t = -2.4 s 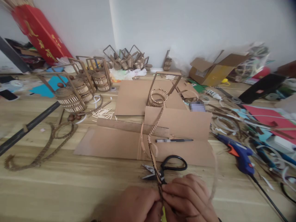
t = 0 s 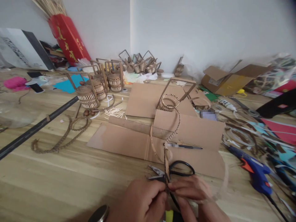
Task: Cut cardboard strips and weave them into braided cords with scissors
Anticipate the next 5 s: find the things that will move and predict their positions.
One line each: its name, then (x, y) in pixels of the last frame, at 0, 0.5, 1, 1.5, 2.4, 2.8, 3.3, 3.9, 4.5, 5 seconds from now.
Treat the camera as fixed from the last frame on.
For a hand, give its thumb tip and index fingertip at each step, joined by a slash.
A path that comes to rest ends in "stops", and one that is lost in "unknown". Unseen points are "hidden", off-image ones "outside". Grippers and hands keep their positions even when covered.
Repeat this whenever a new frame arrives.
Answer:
corrugated cardboard strip: (175, 133) (178, 132) (182, 136) (178, 132) (176, 131) (179, 129) (178, 131) (178, 131) (178, 130) (180, 128)
thin brown paper backing strip: (226, 176) (202, 174) (212, 171) (200, 173) (206, 170) (210, 173) (214, 176) (207, 174) (202, 179) (210, 186)
left hand: (162, 195)/(165, 208) (164, 190)/(169, 202) (162, 190)/(164, 208) (163, 189)/(166, 205) (164, 190)/(166, 208) (167, 191)/(170, 202) (165, 191)/(168, 209) (166, 192)/(169, 208) (165, 190)/(167, 205) (168, 193)/(171, 204)
right hand: (179, 191)/(175, 195) (174, 201)/(166, 192) (175, 198)/(171, 196) (172, 197)/(168, 193) (172, 195)/(170, 194) (173, 196)/(171, 197) (177, 194)/(174, 195) (176, 199)/(173, 196) (174, 199)/(170, 195) (174, 196)/(172, 195)

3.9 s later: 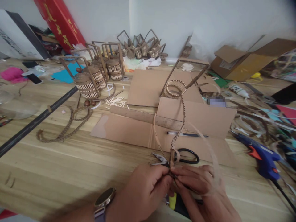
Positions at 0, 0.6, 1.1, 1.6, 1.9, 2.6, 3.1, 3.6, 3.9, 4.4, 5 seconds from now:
corrugated cardboard strip: (185, 118) (185, 117) (187, 116) (187, 116) (184, 116) (182, 115) (184, 116) (187, 115) (185, 115) (190, 117) (177, 130)
thin brown paper backing strip: (215, 162) (209, 167) (218, 173) (211, 170) (213, 167) (223, 167) (218, 173) (221, 174) (220, 173) (227, 175) (235, 168)
left hand: (171, 178)/(173, 192) (170, 177)/(172, 189) (172, 179)/(175, 189) (169, 175)/(173, 185) (171, 177)/(174, 185) (170, 178)/(173, 192) (169, 175)/(172, 188) (171, 174)/(173, 187) (168, 173)/(171, 186) (171, 174)/(175, 182) (174, 177)/(176, 186)
right hand: (180, 184)/(178, 182) (178, 184)/(174, 181) (179, 181)/(177, 181) (178, 182)/(175, 180) (180, 180)/(177, 181) (182, 179)/(181, 178) (178, 184)/(174, 181) (178, 182)/(178, 184) (177, 183)/(175, 180) (178, 182)/(177, 182) (182, 178)/(182, 180)

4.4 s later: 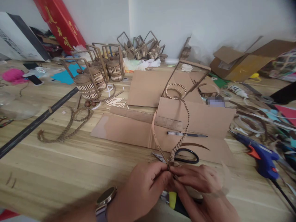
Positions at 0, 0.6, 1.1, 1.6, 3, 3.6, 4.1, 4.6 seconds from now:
corrugated cardboard strip: (189, 117) (177, 130) (177, 130) (164, 136) (170, 139) (127, 119) (96, 129) (72, 136)
thin brown paper backing strip: (226, 174) (233, 167) (217, 169) (231, 167) (235, 159) (203, 154) (184, 152) (178, 173)
left hand: (171, 173)/(174, 181) (174, 177)/(175, 186) (169, 174)/(174, 183) (171, 175)/(174, 183) (168, 163)/(171, 172) (112, 139)/(126, 132) (92, 111)/(94, 99) (159, 154)/(154, 139)
right hand: (177, 182)/(176, 181) (181, 177)/(182, 179) (177, 182)/(175, 181) (179, 182)/(179, 182) (200, 165)/(204, 174) unknown

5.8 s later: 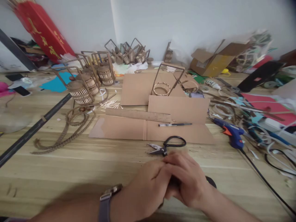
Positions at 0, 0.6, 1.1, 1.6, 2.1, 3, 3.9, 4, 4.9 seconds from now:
black-handled scissors: (164, 150) (164, 150) (164, 150) (164, 150) (164, 150) (211, 159) (224, 167) stops
black and clear pen: (175, 125) (175, 125) (175, 125) (175, 125) (175, 125) (175, 125) (235, 146) (233, 146) (217, 147)
long metal ruler: (137, 115) (137, 115) (137, 115) (137, 115) (137, 115) (138, 114) (156, 122) (166, 126) (169, 134)
left hand: (171, 164)/(177, 188) (204, 189)/(207, 170) (170, 205)/(173, 197) (161, 203)/(162, 194) (152, 170)/(152, 164) (140, 119)/(141, 115) (145, 116)/(147, 119) (157, 120)/(159, 120) (146, 133)/(151, 133)
right hand: (163, 186)/(161, 169) (212, 160)/(198, 154) outside unknown

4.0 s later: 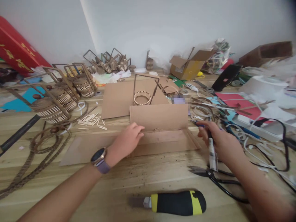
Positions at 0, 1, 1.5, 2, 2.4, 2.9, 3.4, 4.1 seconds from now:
black and clear pen: (213, 152) (200, 154) (205, 151) (206, 151) (205, 151) (207, 151) (199, 151) (200, 151)
long metal ruler: (150, 137) (155, 145) (159, 142) (157, 142) (157, 142) (156, 142) (156, 141) (158, 144)
black and yellow utility knife: (168, 203) (168, 203) (171, 203) (174, 203) (174, 211) (169, 210) stops
left hand: (140, 132)/(143, 131) (130, 148)/(137, 146) outside/(172, 212) outside/(192, 209) (183, 220)/(176, 195) (147, 145)/(149, 143) (146, 145)/(150, 143) (132, 149)/(134, 145)

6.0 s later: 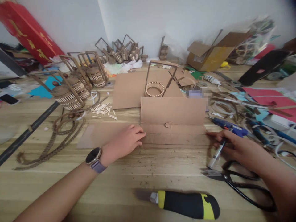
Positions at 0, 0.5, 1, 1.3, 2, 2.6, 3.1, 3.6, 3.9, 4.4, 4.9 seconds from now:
left hand: (141, 141)/(145, 139) (140, 142)/(145, 138) (140, 143)/(144, 139) (140, 142)/(145, 138) (139, 143)/(144, 140) (139, 142)/(144, 141) (139, 142)/(144, 140) (138, 138)/(140, 142) (141, 140)/(141, 141) (141, 144)/(149, 140) (143, 143)/(148, 142)

